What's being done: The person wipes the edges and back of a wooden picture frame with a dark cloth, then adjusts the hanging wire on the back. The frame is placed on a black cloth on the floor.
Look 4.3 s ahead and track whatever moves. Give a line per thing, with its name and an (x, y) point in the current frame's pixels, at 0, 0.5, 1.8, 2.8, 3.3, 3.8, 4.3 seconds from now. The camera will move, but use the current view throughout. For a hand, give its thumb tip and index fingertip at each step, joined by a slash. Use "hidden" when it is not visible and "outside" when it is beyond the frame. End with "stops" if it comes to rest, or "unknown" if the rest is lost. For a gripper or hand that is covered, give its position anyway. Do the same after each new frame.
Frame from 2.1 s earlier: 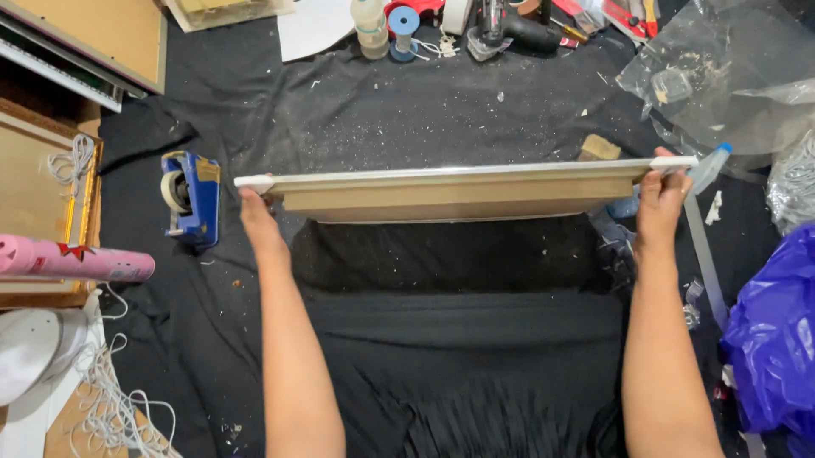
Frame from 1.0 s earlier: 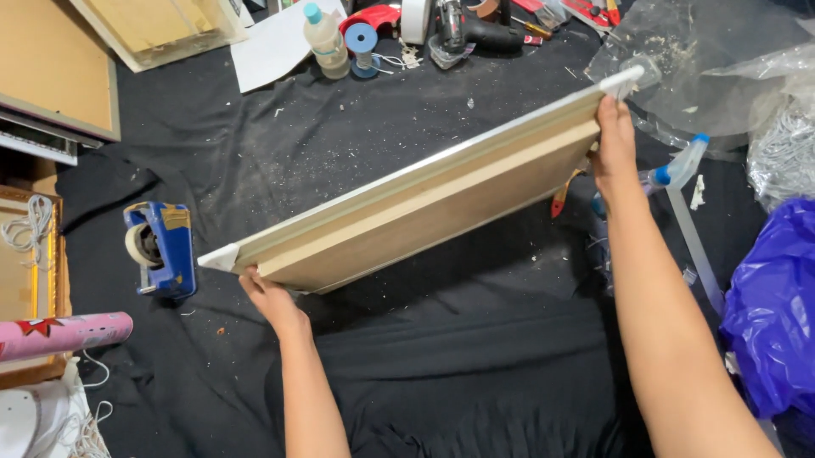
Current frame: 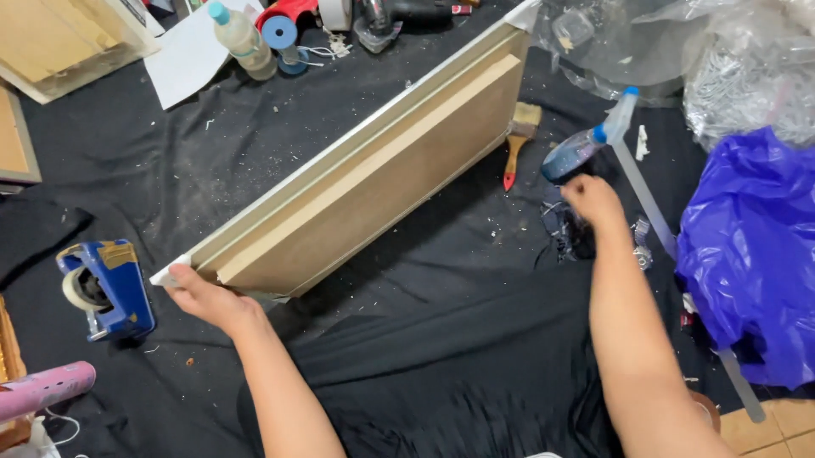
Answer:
white-edged wooden picture frame: (376, 172) (361, 166) (358, 190) (352, 192) (353, 191) (360, 188) (348, 195)
dark blue wiping cloth: (565, 229) (545, 233) (533, 231) (186, 322) (234, 281) (186, 324) (336, 157)
left hand: (175, 263)/(165, 262) (169, 249)/(163, 251) (151, 318)/(182, 296) (151, 295)/(180, 300) (151, 297)/(179, 302) (162, 290)/(185, 294) (161, 304)/(183, 308)
right hand: (555, 188)/(566, 187) (528, 216)/(560, 190) (543, 198)/(559, 188) (307, 238)/(281, 234) (339, 209)/(312, 209) (270, 284)/(231, 283) (396, 143)/(390, 120)

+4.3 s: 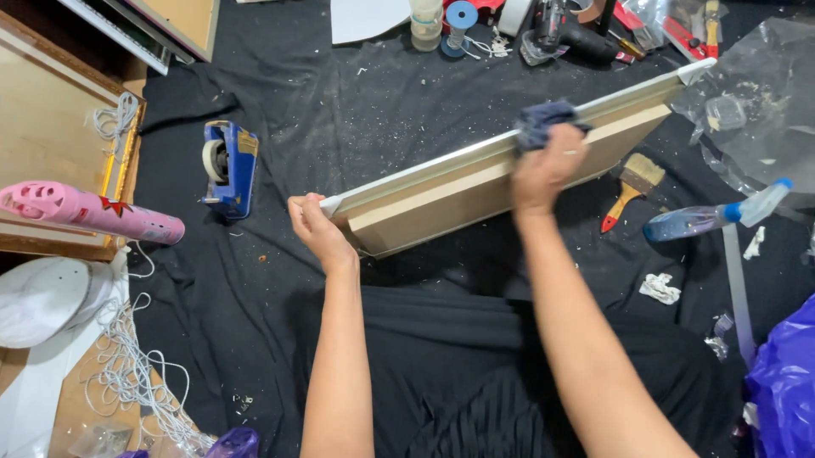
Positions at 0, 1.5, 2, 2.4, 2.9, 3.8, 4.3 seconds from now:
dark blue wiping cloth: (548, 125) (678, 94) (432, 188) (417, 201) (691, 82) (401, 176) (387, 181)
left hand: (310, 194)/(322, 206) (310, 196)/(322, 205) (307, 188)/(320, 198) (308, 189)/(320, 200) (305, 197)/(317, 205) (290, 199)/(321, 194) (288, 204)/(323, 198)
right hand: (544, 147)/(550, 126) (678, 99)/(681, 112) (435, 220)/(433, 212) (425, 196)/(418, 193) (688, 83)/(676, 97) (401, 202)/(395, 181) (411, 186)/(375, 167)

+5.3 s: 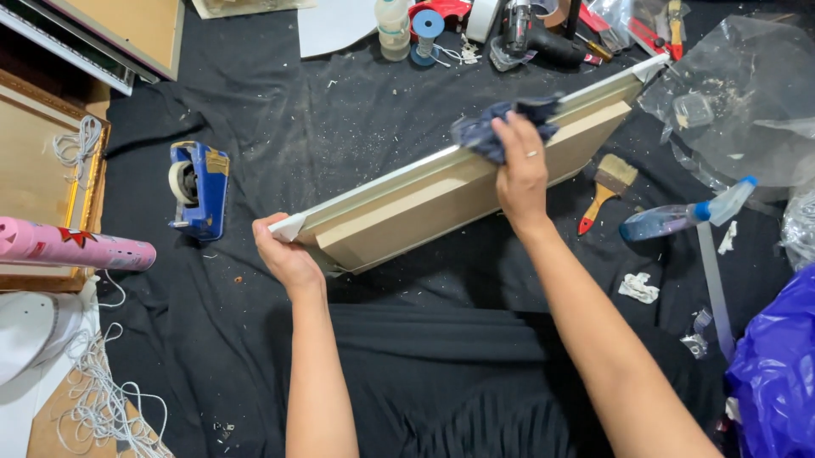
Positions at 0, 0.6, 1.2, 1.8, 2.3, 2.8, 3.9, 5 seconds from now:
dark blue wiping cloth: (504, 129) (640, 88) (557, 117) (323, 225) (595, 119) (485, 177) (620, 130) (596, 168)
left hand: (256, 224)/(286, 220) (253, 225)/(282, 222) (256, 219)/(284, 218) (261, 225)/(285, 229) (265, 234)/(289, 232) (260, 228)/(288, 227) (273, 209)/(288, 223) (275, 202)/(285, 218)
right hand: (519, 155)/(497, 119) (609, 112)/(619, 104) (531, 147)/(539, 137) (326, 256)/(314, 246) (606, 135)/(599, 119) (454, 206)/(457, 194) (626, 130)/(643, 131) (612, 173)/(613, 165)

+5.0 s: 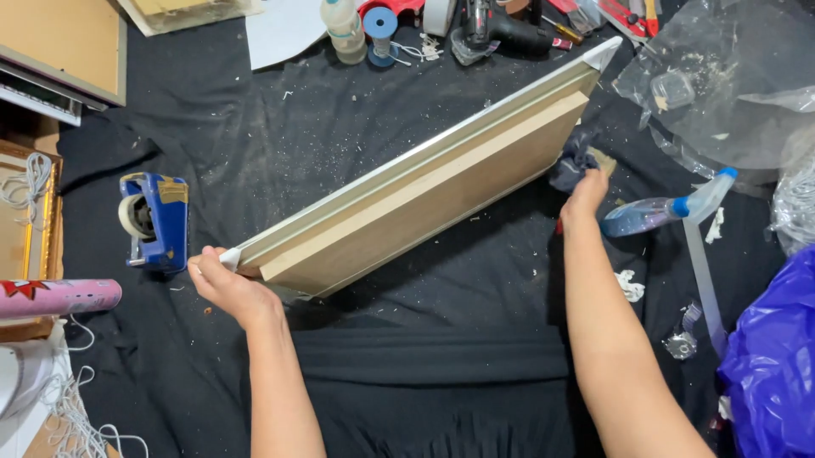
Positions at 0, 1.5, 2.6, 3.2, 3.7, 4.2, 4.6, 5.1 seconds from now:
white-edged wooden picture frame: (424, 186) (431, 194) (421, 221) (406, 229) (404, 227) (412, 219) stops
dark blue wiping cloth: (573, 162) (597, 137) (315, 280) (326, 287) (325, 301) (299, 318) (300, 301) (310, 288)
left hand: (206, 248)/(220, 264) (212, 245)/(222, 260) (231, 237)/(235, 256) (231, 235)/(239, 250) (228, 235)/(237, 249) (226, 235)/(233, 250) (223, 234)/(227, 254) (222, 235)/(226, 254)
right hand: (590, 166)/(590, 157) (591, 150)/(598, 140) (311, 312)/(297, 308) (320, 313)/(306, 306) (333, 305)/(319, 303) (303, 330)/(293, 331) (303, 318)/(289, 311) (307, 315)/(300, 310)

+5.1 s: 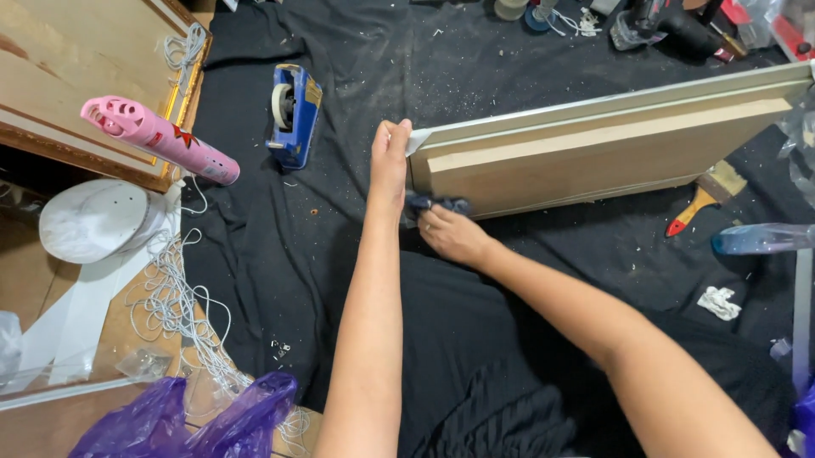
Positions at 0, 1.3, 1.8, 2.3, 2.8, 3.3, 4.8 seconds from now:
white-edged wooden picture frame: (599, 148) (605, 157) (617, 153) (592, 158) (598, 146) stops
dark blue wiping cloth: (433, 207) (703, 108) (544, 156) (733, 112) (786, 98) (745, 89) (567, 135)
left hand: (407, 122)/(402, 142) (407, 133)/(404, 154) (403, 141)/(399, 162) (538, 137)/(529, 121) (549, 139)/(534, 119) (551, 132)/(533, 115) (542, 135)/(532, 111)
right hand: (423, 230)/(417, 225) (682, 147)/(693, 123) (560, 180)/(548, 156) (660, 156)/(671, 134) (782, 125)/(778, 109) (708, 126)/(748, 93) (576, 165)/(560, 151)

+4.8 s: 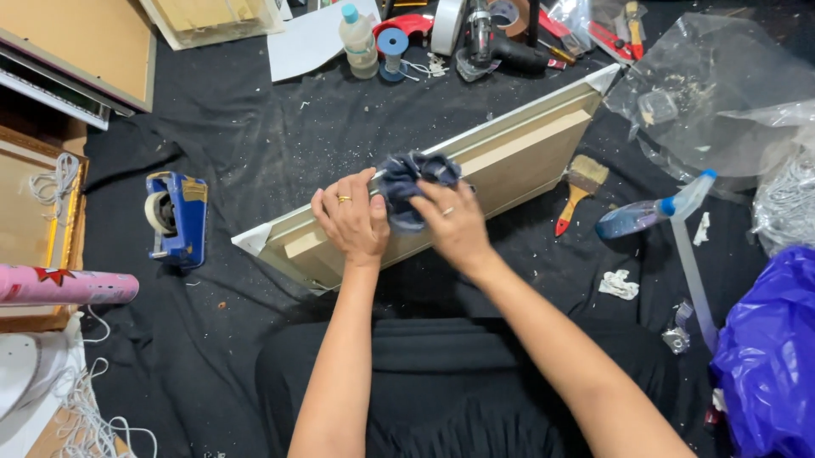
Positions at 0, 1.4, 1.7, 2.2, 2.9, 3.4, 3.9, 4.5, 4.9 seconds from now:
white-edged wooden picture frame: (436, 191) (451, 193) (441, 199) (517, 184) (545, 171) (470, 224) (462, 227) (426, 203) (426, 155)
dark blue wiping cloth: (415, 184) (581, 152) (568, 193) (607, 213) (634, 116) (573, 128) (615, 153) (464, 180) (534, 114)
left hand: (379, 198)/(373, 174) (484, 166)/(451, 154) (485, 166)/(461, 165) (504, 196)/(492, 176) (375, 183)/(381, 163) (323, 340)/(283, 236) (306, 248)/(272, 214) (304, 192)/(276, 191) (280, 113)/(257, 126)
right hand: (433, 208)/(414, 201) (580, 156)/(600, 145) (582, 184)/(596, 184) (650, 190)/(614, 182) (678, 166)/(665, 149) (609, 173)/(616, 157) (561, 187)/(564, 191) (439, 216)/(418, 189) (506, 160)/(493, 131)

